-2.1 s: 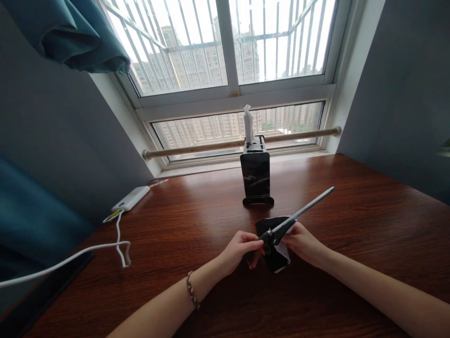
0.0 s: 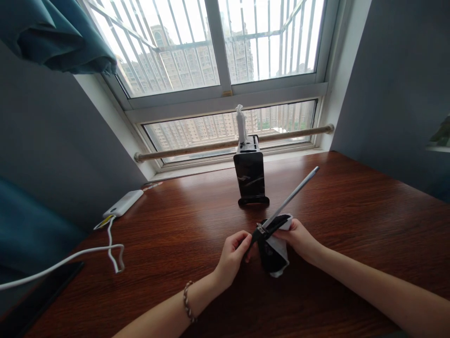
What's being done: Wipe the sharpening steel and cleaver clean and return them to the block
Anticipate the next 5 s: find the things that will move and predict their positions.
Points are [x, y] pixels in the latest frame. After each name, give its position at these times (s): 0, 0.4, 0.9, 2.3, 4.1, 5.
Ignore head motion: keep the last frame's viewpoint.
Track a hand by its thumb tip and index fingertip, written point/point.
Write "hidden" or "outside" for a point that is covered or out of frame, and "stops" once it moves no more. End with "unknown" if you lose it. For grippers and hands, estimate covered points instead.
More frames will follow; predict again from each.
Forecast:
black and white cloth: [275, 247] [274, 236] [281, 219] [301, 194] [301, 197] [277, 226]
left hand: [252, 235]/[254, 247] [259, 241]/[258, 246] [258, 237]/[256, 245] [251, 235]/[256, 249] [255, 238]/[250, 235] [254, 237]/[249, 230]
right hand: [272, 232]/[269, 228] [274, 231]/[270, 222] [282, 211]/[280, 206] [309, 185]/[299, 182] [300, 190]/[298, 189] [277, 223]/[275, 214]

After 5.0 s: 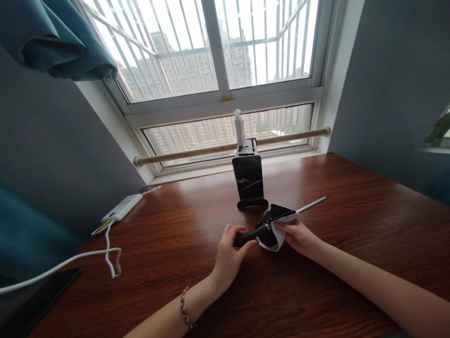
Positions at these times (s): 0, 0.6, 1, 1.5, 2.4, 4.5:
sharpening steel with black handle: [277, 223] [273, 213] [271, 214] [267, 211] [236, 250] [259, 95]
black and white cloth: [276, 228] [295, 200] [312, 189] [309, 196] [287, 241] [261, 101]
left hand: [253, 240]/[248, 233] [245, 230]/[244, 229] [237, 225]/[240, 235] [241, 230]/[235, 219] [221, 212]/[228, 223] [233, 221]/[243, 233]
right hand: [276, 226]/[274, 216] [296, 195]/[296, 190] [310, 184]/[312, 180] [306, 189]/[306, 187] [281, 223]/[276, 230] [257, 90]/[263, 82]

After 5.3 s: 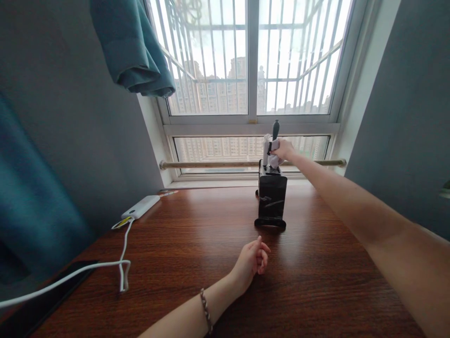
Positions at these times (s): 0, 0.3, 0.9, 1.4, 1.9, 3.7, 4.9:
black and white cloth: [276, 153] [276, 159] [290, 149] [306, 237] [303, 259] [289, 249] [324, 225]
cleaver with white-wrapped handle: [266, 153] [266, 153] [266, 153] [266, 153] [266, 153] [249, 201] [287, 252]
left hand: [262, 237]/[268, 251] [260, 236]/[269, 251] [262, 237]/[268, 251] [258, 235]/[262, 245] [255, 162]/[255, 162] [227, 187]/[230, 182] [285, 279]/[283, 288]
right hand: [271, 145]/[273, 144] [271, 156]/[274, 157] [281, 142]/[284, 143] [309, 219]/[302, 218] [303, 229]/[297, 240] [309, 235]/[292, 236] [324, 210]/[323, 216]

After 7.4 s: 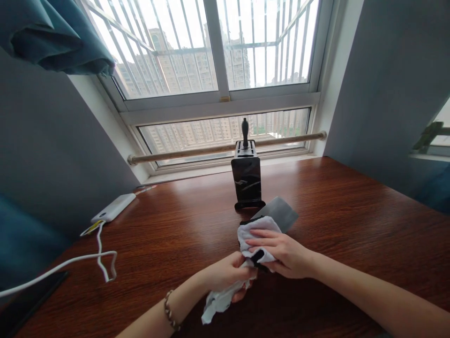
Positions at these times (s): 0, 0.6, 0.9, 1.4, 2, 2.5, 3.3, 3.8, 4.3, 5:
black and white cloth: [258, 237] [271, 213] [262, 228] [276, 216] [294, 212] [293, 214] [270, 261] [289, 220] [270, 228] [253, 239]
cleaver with white-wrapped handle: [273, 216] [257, 241] [259, 243] [255, 242] [256, 238] [256, 238] [257, 233] [253, 234] [253, 239] [277, 221]
left hand: [257, 276]/[255, 273] [257, 277]/[253, 275] [257, 276]/[254, 274] [256, 276]/[252, 278] [255, 270]/[251, 275] [257, 270]/[251, 275] [258, 269]/[253, 273] [256, 265]/[251, 270] [258, 268]/[252, 271] [254, 281]/[255, 269]
right hand: [264, 261]/[249, 249] [269, 233]/[259, 222] [265, 252]/[252, 240] [269, 234]/[259, 220] [286, 200]/[284, 207] [286, 200]/[287, 201] [257, 253]/[258, 248] [280, 209]/[282, 207] [272, 230]/[273, 231] [254, 264]/[239, 248]

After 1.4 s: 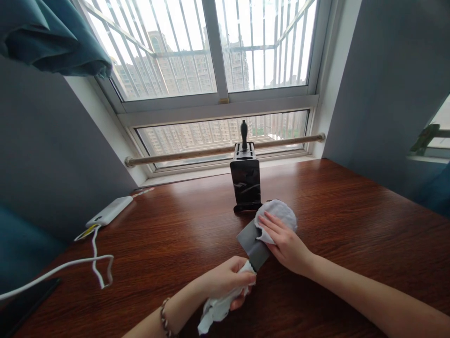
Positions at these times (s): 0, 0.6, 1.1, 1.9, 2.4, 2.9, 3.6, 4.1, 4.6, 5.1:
black and white cloth: [276, 219] [294, 214] [293, 217] [270, 266] [289, 223] [270, 232] [252, 243] [275, 217] [288, 212] [290, 213]
cleaver with white-wrapped handle: [255, 246] [255, 242] [256, 242] [257, 237] [253, 238] [253, 243] [277, 225] [255, 246] [256, 241] [260, 235]
left hand: [255, 282]/[252, 284] [255, 276]/[250, 281] [257, 276]/[251, 281] [258, 275]/[252, 279] [256, 270]/[250, 276] [257, 273]/[252, 277] [254, 287]/[255, 275] [255, 283]/[250, 286] [260, 279]/[254, 281] [235, 255]/[238, 254]
right hand: [269, 238]/[258, 223] [286, 202]/[284, 210] [286, 203]/[287, 204] [257, 259]/[258, 252] [280, 212]/[282, 209] [272, 234]/[273, 235] [254, 270]/[238, 253] [275, 216]/[269, 202] [284, 200]/[284, 204] [290, 193]/[280, 203]

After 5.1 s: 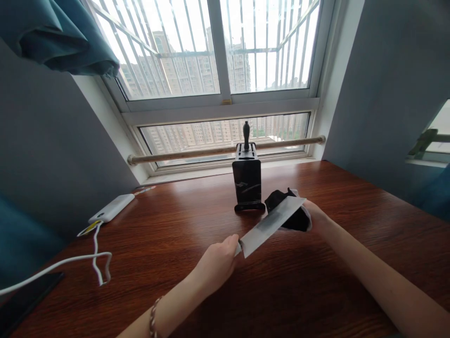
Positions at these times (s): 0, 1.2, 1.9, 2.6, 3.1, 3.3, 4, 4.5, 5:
black and white cloth: [290, 212] [293, 205] [264, 217] [269, 213] [278, 215] [283, 210] [258, 238] [261, 231] [294, 218]
cleaver with white-wrapped handle: [261, 233] [260, 246] [254, 238] [256, 239] [255, 238] [257, 238] [271, 219] [273, 214] [256, 236]
left hand: [236, 251]/[239, 250] [235, 256]/[242, 279] [243, 250]/[239, 255] [242, 252]/[235, 256] [241, 250]/[235, 256] [240, 251]/[233, 256] stops
right hand: [290, 192]/[280, 202] [288, 203]/[286, 207] [274, 231]/[263, 217] [269, 229]/[258, 214] [275, 229]/[262, 215] [280, 220]/[270, 208] [265, 261]/[245, 247] [267, 255]/[249, 243] [279, 224]/[275, 218]

